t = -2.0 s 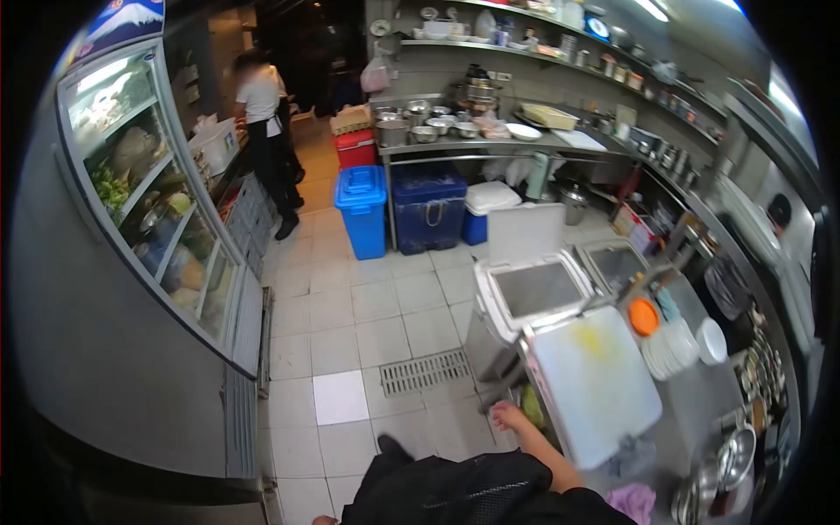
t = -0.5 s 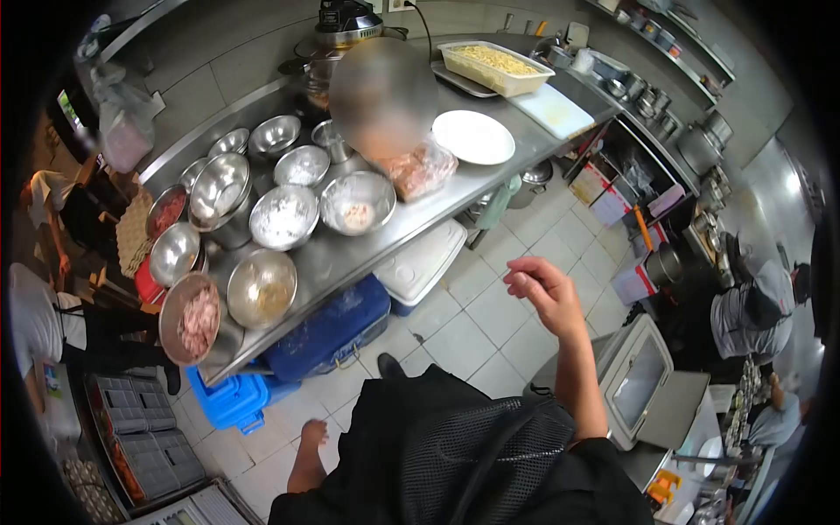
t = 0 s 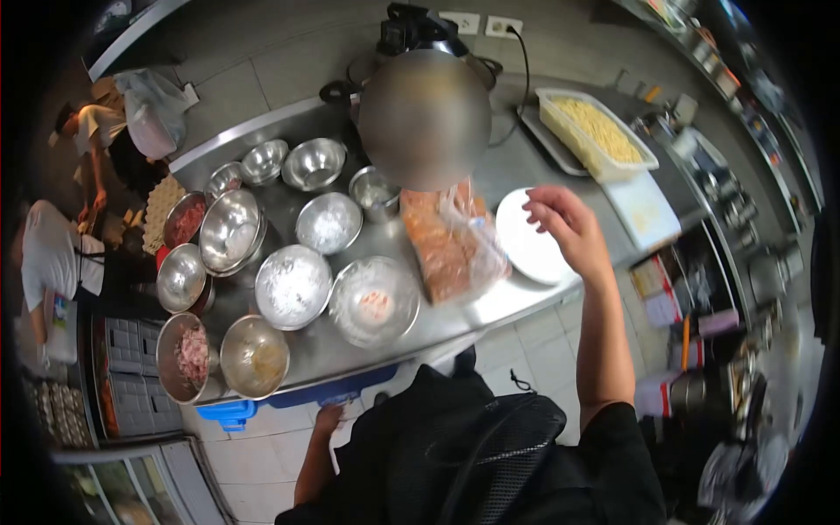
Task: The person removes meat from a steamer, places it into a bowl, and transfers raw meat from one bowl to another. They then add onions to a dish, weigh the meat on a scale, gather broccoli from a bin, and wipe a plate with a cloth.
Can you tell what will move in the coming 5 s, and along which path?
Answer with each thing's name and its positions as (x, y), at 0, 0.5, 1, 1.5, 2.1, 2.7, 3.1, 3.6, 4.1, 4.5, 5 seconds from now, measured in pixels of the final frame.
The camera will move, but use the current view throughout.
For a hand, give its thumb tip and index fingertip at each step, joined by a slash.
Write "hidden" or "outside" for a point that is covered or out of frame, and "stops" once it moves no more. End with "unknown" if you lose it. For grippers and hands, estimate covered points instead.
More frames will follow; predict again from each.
steel cooker lid with black top: (420, 35) (420, 48) (421, 48) (484, 42) (592, 142) (586, 146) (577, 143) (579, 147) (577, 143) (520, 62) (424, 56)
piece of golden cooked pork: hidden hidden hidden hidden (447, 62) (430, 63) (424, 64) (414, 92) (420, 88) (382, 71) (270, 362)
left hand: (341, 409)/(340, 410) (384, 430)/(385, 428) (314, 387)/(316, 382) (281, 293)/(287, 292) (424, 73)/(423, 52) (427, 75)/(429, 58) (420, 59)/(429, 53) (419, 74)/(404, 66) (421, 95)/(414, 70) (397, 86)/(375, 56) (277, 375)/(245, 342)
right hand: (537, 204)/(530, 192) (420, 19)/(426, 7) (410, 0)/outside outside (631, 98)/(632, 91) (629, 109)/(630, 101) (619, 103)/(621, 94) (621, 105)/(621, 96) (622, 97)/(623, 89) outside outside

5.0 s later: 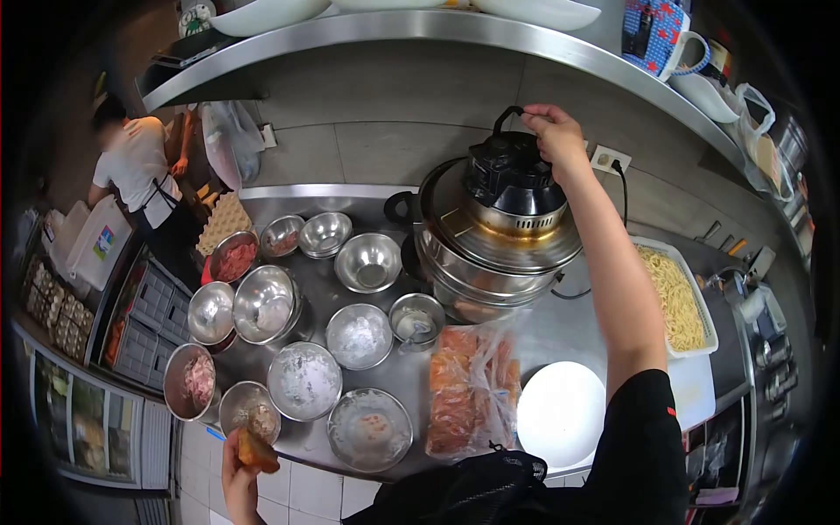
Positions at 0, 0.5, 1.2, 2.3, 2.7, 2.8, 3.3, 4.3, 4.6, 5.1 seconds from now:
piece of golden cooked pork: (256, 450) (255, 457) outside outside (200, 517) (192, 506) (155, 463) (291, 470) (305, 452) (303, 449)
small steel bowl: (325, 234) (325, 234) (325, 234) (325, 234) (325, 234) (329, 230) (304, 206) (285, 468) (298, 451) (294, 443)
left hand: (255, 468)/(240, 426) (242, 468)/(250, 426) outside/(292, 505) outside (193, 524)/(194, 502) (183, 513)/(186, 491) (144, 468)/(149, 442) (155, 335)/(158, 327) (170, 322)/(174, 322) (197, 298)/(197, 299)
right hand: (526, 114)/(527, 106) (530, 117)/(533, 112) (424, 329)/(419, 311) (319, 270)/(326, 266) (336, 228)/(351, 222) (348, 224)/(355, 220) (319, 201)/(323, 194) (318, 485)/(322, 486) (336, 473)/(336, 471) (305, 491)/(316, 489)

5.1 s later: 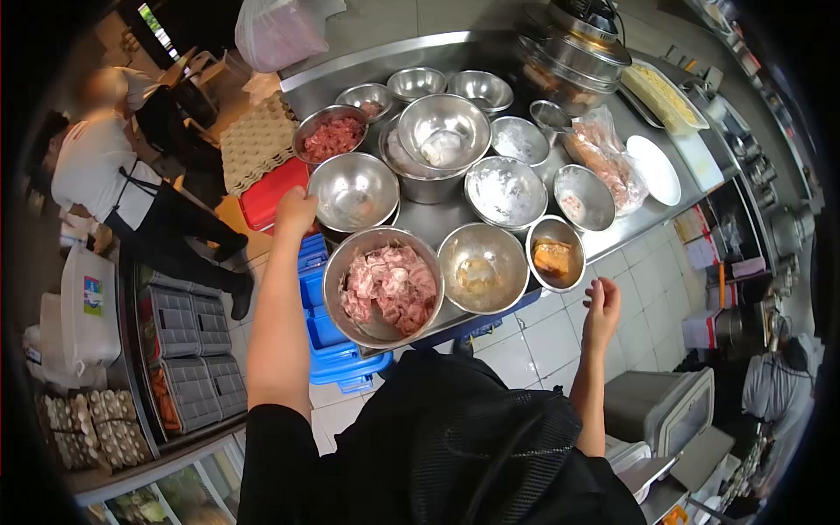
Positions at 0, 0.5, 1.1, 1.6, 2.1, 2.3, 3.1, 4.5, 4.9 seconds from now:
medium steel mixing bowl: (353, 192) (241, 265) (245, 332) (253, 343) (253, 291) (280, 243) (325, 232) (292, 277) (568, 289)
handful of raw red meat slices: hidden hidden hidden (351, 216) (336, 193) (301, 149) (312, 245) (290, 287) (572, 289)
left hand: (312, 190)/(307, 197) (208, 289)/(211, 299) (219, 355)/(221, 366) (227, 365)/(229, 379) (217, 314)/(218, 325) (236, 260)/(239, 267) (267, 247)/(266, 258) (240, 287)/(236, 301) (509, 255)/(494, 251)
right hand: (596, 279)/(595, 276) (353, 227)/(343, 206) (337, 220)/(331, 210) (358, 217)/(351, 203) (345, 193)/(338, 179) (307, 160)/(298, 147) (297, 200)/(295, 204) (335, 231)/(343, 213) (622, 303)/(621, 306)

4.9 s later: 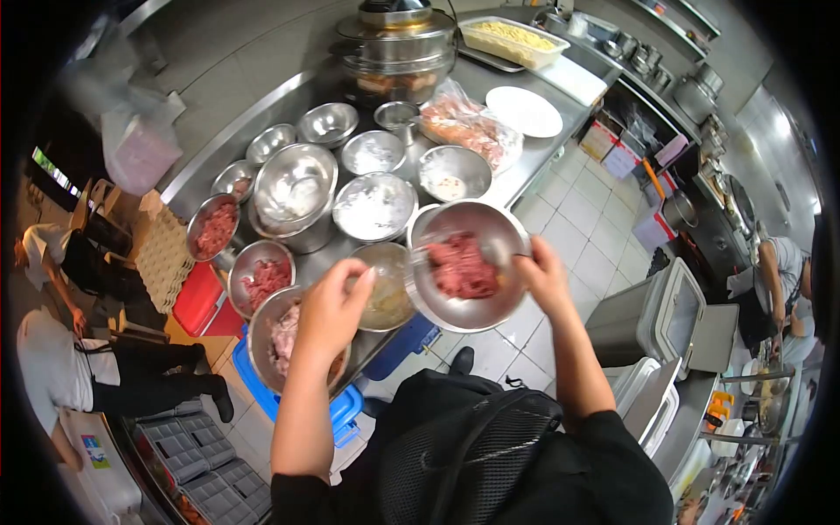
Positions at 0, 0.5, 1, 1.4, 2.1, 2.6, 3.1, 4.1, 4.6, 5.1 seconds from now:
piece of golden cooked pork: (445, 244) (451, 244) (505, 275) (552, 507) outside outside outside (722, 514) (729, 493) (735, 489)
small steel bowl: (441, 239) (450, 241) (504, 270) (555, 507) outside outside outside (723, 516) (731, 495) (737, 491)
medium steel mixing bowl: (467, 266) (566, 318) (547, 415) outside outside outside outside (715, 515) stops
handful of raw red meat slices: (461, 266) (559, 321) (538, 411) outside outside outside outside (712, 515) stops
left hand: (366, 271)/(357, 271) (418, 232)/(401, 234) (480, 240)/(464, 245) (562, 492)/(555, 490) outside outside outside (725, 515)/(722, 519) (737, 493)/(734, 495) (755, 459)/(752, 458)
right hand: (518, 255)/(521, 257) (597, 332)/(601, 341) (564, 445)/(562, 451) outside outside outside outside outside outside outside

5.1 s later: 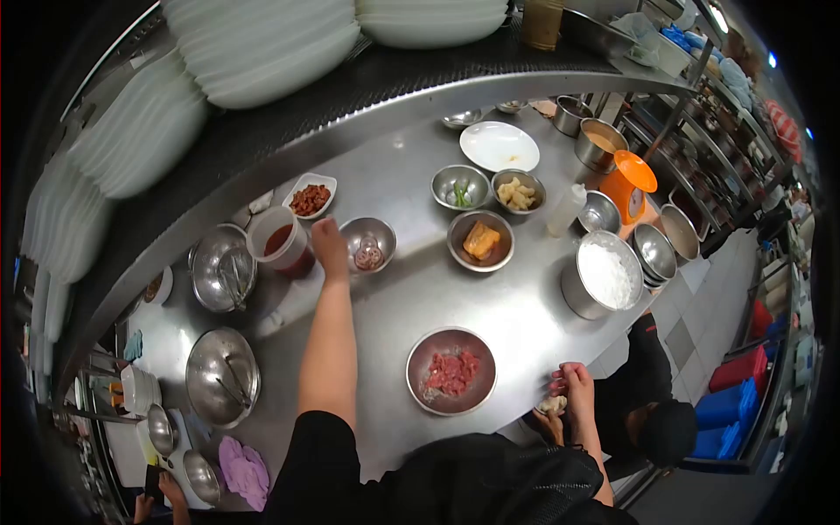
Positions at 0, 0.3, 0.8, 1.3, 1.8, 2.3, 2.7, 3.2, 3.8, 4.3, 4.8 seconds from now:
white square dish of cooked meat: (310, 198) (322, 203) (346, 212) (315, 291) (315, 291) (315, 291) (315, 291) (315, 291) (315, 291) (353, 277) (358, 320)
small steel bowl: (366, 245) (366, 245) (366, 245) (391, 324) (363, 275) (346, 249) (347, 243) (337, 241) (361, 251) (475, 294) (640, 244)
sliced red onion rings: (369, 255) (369, 255) (369, 255) (393, 328) (357, 264) (349, 265) (345, 272) (340, 275) (354, 270) (362, 267) (353, 312)
left hand: (332, 213)/(333, 221) (309, 202)/(313, 208) (336, 229)/(340, 227) (350, 317)/(353, 331) (305, 292)/(312, 292) (280, 250)/(291, 234) (258, 252)/(279, 226) (284, 245)/(279, 229) (245, 261)/(256, 236) (328, 286)/(327, 285) (331, 336)/(334, 331)
right hand: (568, 362)/(562, 365) (566, 353)/(560, 357) (506, 302)/(503, 306) (476, 309)/(476, 308) (396, 273)/(402, 275) (383, 253)/(379, 225) (384, 244)/(374, 216) (374, 244)/(359, 217) (391, 237)/(387, 216) (503, 314)/(497, 314) (658, 268)/(654, 268)

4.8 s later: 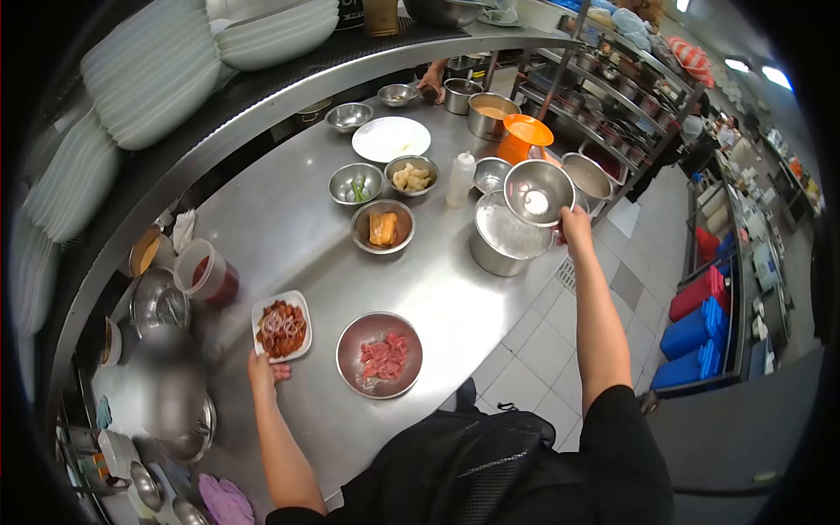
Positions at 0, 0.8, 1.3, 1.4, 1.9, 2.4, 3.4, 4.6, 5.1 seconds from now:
medium steel mixing bowl: (379, 354) (379, 354) (408, 300) (426, 298) (572, 318) (665, 347) (697, 355) (688, 312) (648, 268)
handful of raw red meat slices: (383, 357) (383, 357) (408, 303) (423, 303) (563, 324) (659, 349) hidden (684, 312) (644, 272)
white square dish of cooked meat: (282, 327) (334, 409) (383, 380) (404, 376) (537, 348) (636, 291) (731, 271) hidden hidden
small steel bowl: (539, 192) (560, 197) stops
sliced red onion rings: (281, 324) (328, 409) (379, 379) (397, 376) (503, 358) (613, 298) (728, 273) hidden hidden
left hand: (264, 349)/(267, 345) (327, 442)/(320, 434) (367, 411)/(364, 399) (383, 405)/(380, 391) (509, 373)/(504, 360) (619, 291)/(616, 287) (730, 260)/(730, 262) (700, 286)/(701, 288) (696, 335)/(695, 333)
right hand: (561, 208)/(557, 210) (461, 321)/(458, 328) (440, 310)/(440, 316) (459, 308)/(459, 315) (594, 330)/(588, 333) (667, 363)/(662, 366) (706, 367)/(701, 367) (689, 297)/(686, 299) (651, 249)/(649, 252)

